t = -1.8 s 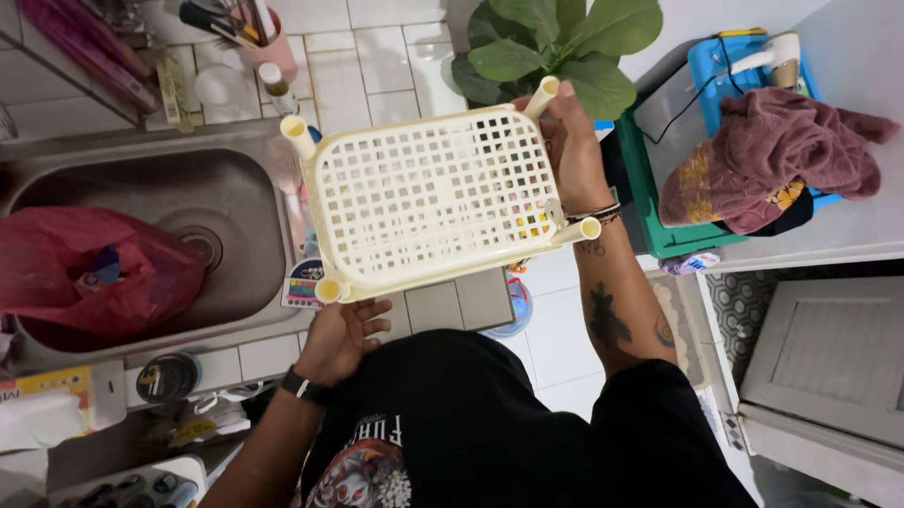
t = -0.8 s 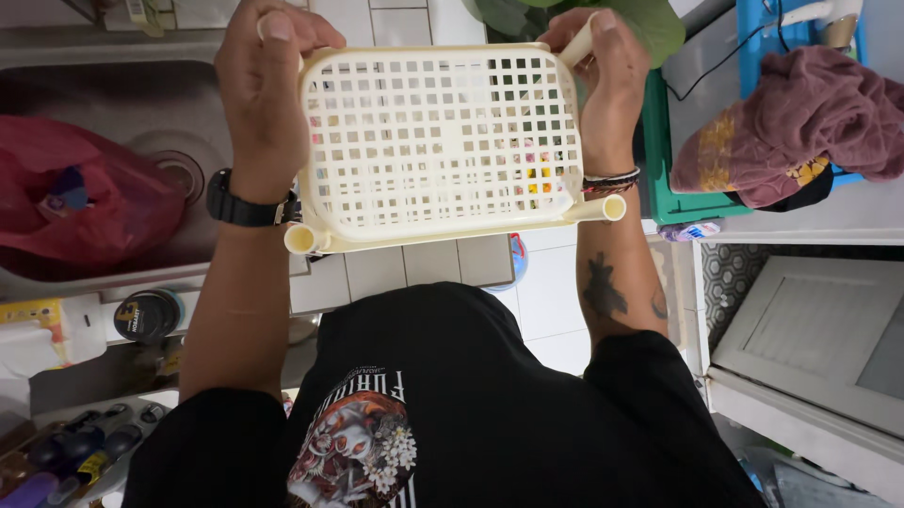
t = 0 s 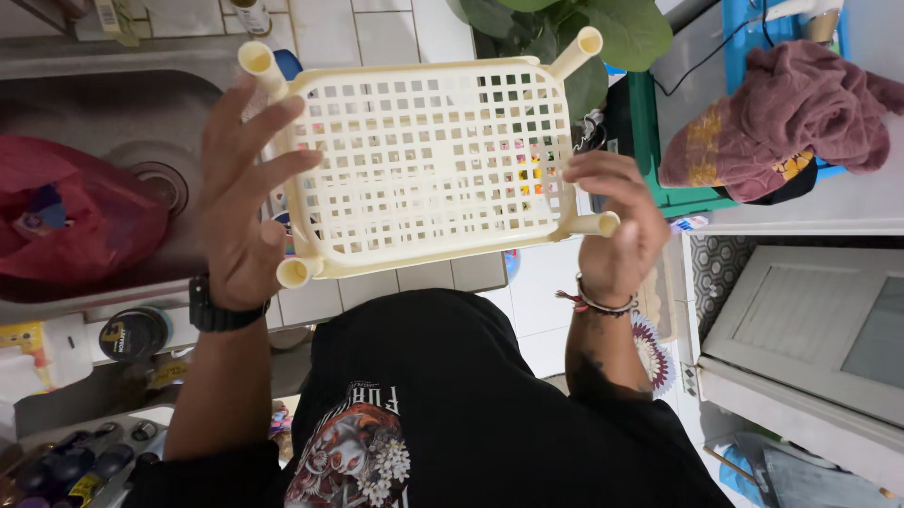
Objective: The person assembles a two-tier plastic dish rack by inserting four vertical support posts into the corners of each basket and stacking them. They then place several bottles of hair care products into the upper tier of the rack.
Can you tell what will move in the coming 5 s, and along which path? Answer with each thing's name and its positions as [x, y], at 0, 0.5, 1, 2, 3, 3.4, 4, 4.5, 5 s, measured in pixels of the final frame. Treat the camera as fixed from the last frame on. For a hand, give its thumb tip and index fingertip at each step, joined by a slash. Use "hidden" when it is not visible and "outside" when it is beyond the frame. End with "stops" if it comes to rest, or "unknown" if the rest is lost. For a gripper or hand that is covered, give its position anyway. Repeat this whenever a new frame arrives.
cream plastic tiered rack: [431, 162] [440, 168] [441, 150] [446, 137] [485, 150] [456, 134] [450, 124] [478, 148] [456, 105]
left hand: [280, 221]/[319, 157] [305, 226]/[342, 184] [306, 208]/[342, 170] [282, 226]/[272, 161] [382, 240]/[376, 209] [307, 228]/[350, 160] [287, 214]/[306, 136] [330, 189]/[298, 102] [333, 181]/[329, 154]
right hand: [627, 223]/[580, 188] [634, 240]/[574, 223] [642, 208]/[575, 197] [619, 223]/[613, 143] [606, 231]/[627, 151] [608, 199]/[597, 139] [612, 207]/[605, 129] [605, 196]/[625, 113] [648, 101]/[594, 111]

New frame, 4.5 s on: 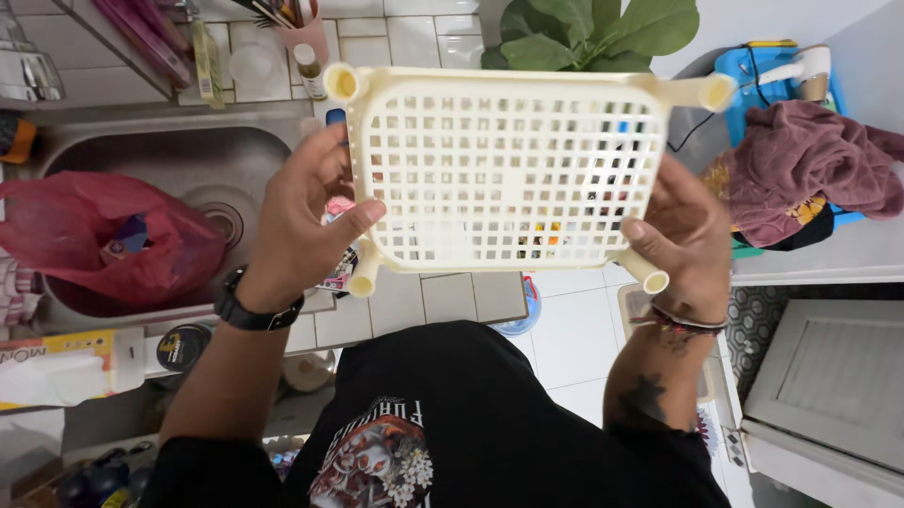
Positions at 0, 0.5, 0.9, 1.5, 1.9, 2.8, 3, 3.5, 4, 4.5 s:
cream plastic tiered rack: [508, 176] [490, 145] [487, 115] [465, 118] [467, 115] [468, 110] [466, 111] [462, 92] outside outside
left hand: [381, 204]/[362, 133] [378, 204]/[378, 180] [354, 234]/[373, 206] [373, 222]/[368, 203] [370, 219]/[368, 209] [374, 221]/[361, 209] [374, 220]/[360, 210] [366, 200]/[363, 193] [360, 84]/[357, 76] [352, 17]/[348, 4]
right hand: [623, 223]/[641, 153] [663, 144]/[614, 152] [574, 207]/[556, 217] [520, 211]/[527, 197] [517, 209]/[523, 198] [516, 212]/[528, 198] [517, 212]/[529, 198] [515, 194]/[522, 184] [514, 99]/[521, 79] [503, 32]/[513, 14]

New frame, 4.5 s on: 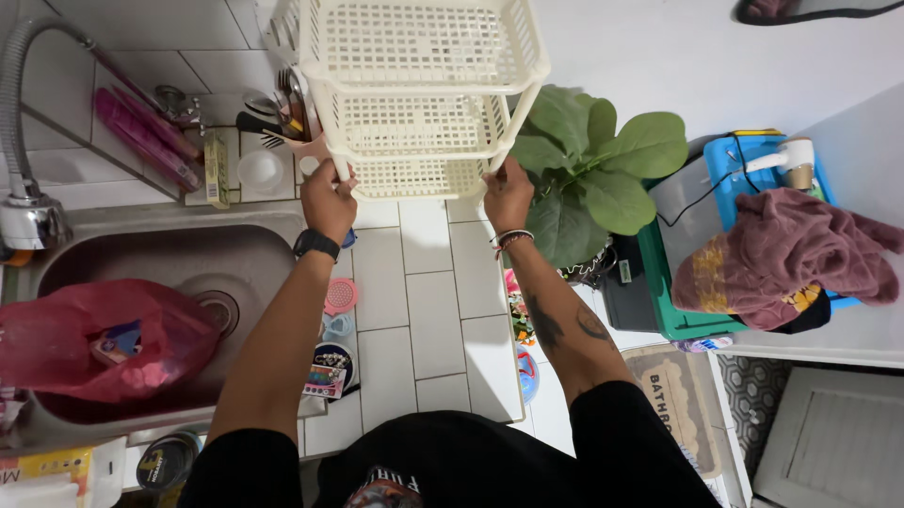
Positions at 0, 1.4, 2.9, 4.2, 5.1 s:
cream plastic tiered rack: [421, 92] [421, 77] [476, 93] stops
left hand: [352, 179]/[348, 171] [347, 170]/[340, 165] [346, 187]/[317, 158] [389, 325]/[364, 285] [240, 489]/[245, 469]
right hand: [487, 176]/[495, 161] [484, 152]/[492, 142] [475, 188]/[511, 147] [412, 376]/[393, 334] [390, 401]/[367, 395]

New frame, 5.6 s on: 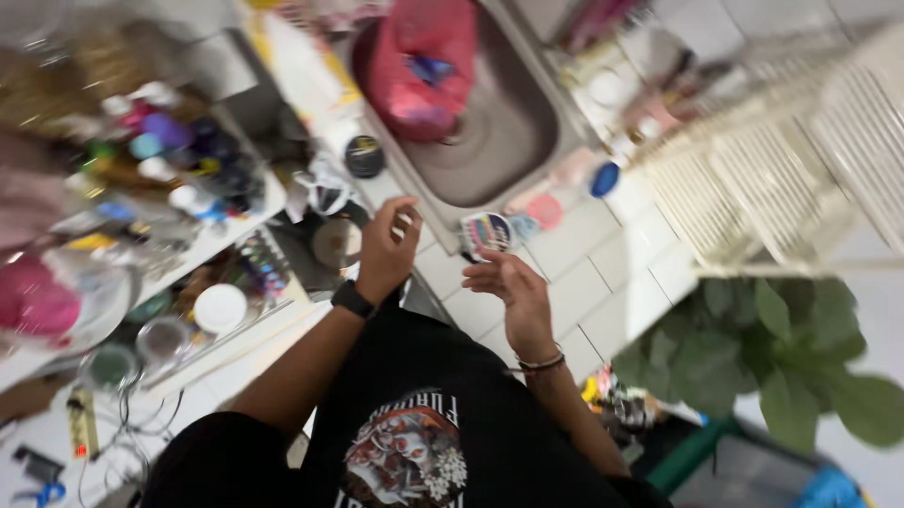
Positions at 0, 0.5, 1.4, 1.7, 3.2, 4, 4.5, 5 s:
small container with blue oval cap: [605, 179] [605, 179] [625, 218] [621, 226] [610, 178] stops
shiny magenta hair product tube: outside outside outside outside outside outside [709, 248] [590, 322]
pink hair product tube with silver cap: outside outside outside outside hidden hidden hidden [573, 337]
left hand: [418, 222]/[417, 200] [523, 212]/[528, 192] [500, 230]/[504, 210] [499, 229]/[504, 208] outside outside [682, 265]/[689, 247] [605, 288]/[597, 266]
right hand: [512, 265]/[486, 255] [588, 257]/[605, 245] [615, 218]/[645, 211] [609, 226]/[639, 219] [647, 307]/[665, 301] [633, 304]/[648, 295] [658, 347]/[667, 302] [568, 347]/[559, 317]

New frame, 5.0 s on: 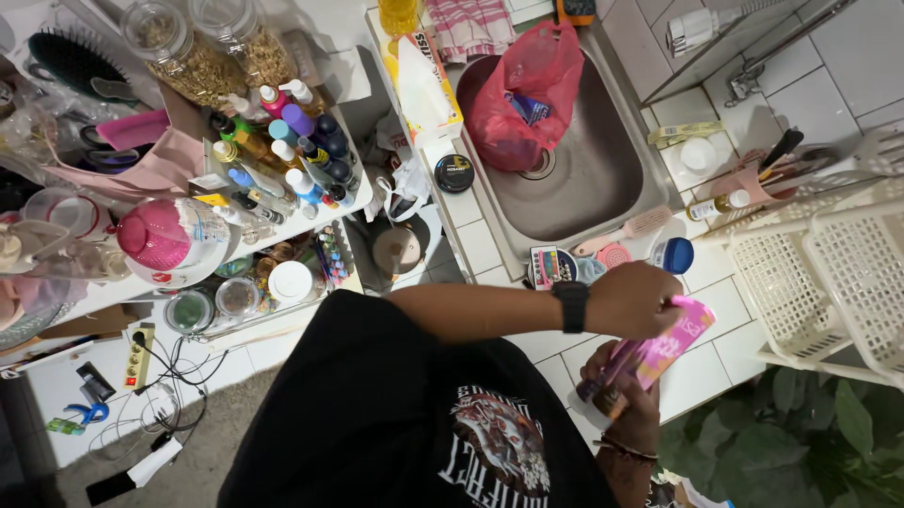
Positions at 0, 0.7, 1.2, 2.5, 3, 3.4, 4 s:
shiny magenta hair product tube: [653, 353] [698, 354] outside outside outside outside outside
pink and orange hair product tube: [664, 343] [697, 317] [799, 304] [759, 275] [742, 271] [735, 274] [849, 285]
pink hair product tube with silver cap: [643, 350] [683, 327] [737, 306] [703, 279] [691, 277] [688, 280] hidden
left hand: [674, 322]/[668, 301] [623, 376]/[632, 340] [625, 338]/[639, 304] [614, 316]/[619, 279] [606, 314]/[610, 278] [606, 317]/[608, 284] [638, 318]/[651, 277]
right hand: [622, 375]/[616, 345] [679, 355]/[671, 333] outside outside outside outside [771, 285]/[770, 264]

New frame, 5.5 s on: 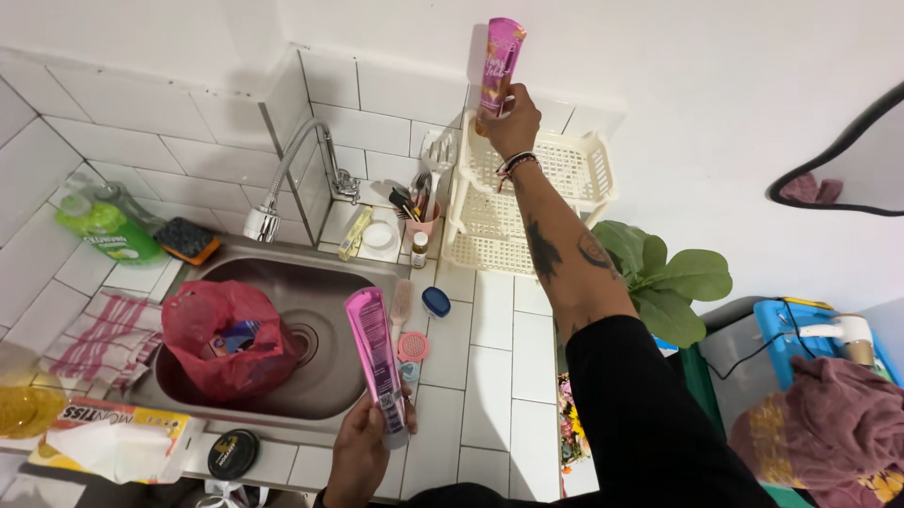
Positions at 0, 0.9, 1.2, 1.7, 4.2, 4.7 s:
pink and orange hair product tube: [499, 71] [466, 70] [472, 116] [472, 116] hidden hidden
pink hair product tube with silver cap: [376, 360] [377, 340] [410, 332] [500, 115] hidden hidden
left hand: [377, 402]/[405, 389] [380, 381]/[407, 363] [406, 376]/[427, 359] [427, 365]/[393, 318] [343, 423]/[321, 398] outside
right hand: [481, 109]/[501, 94] [448, 105]/[485, 76] [440, 306]/[438, 296] [471, 161]/[490, 152] unknown

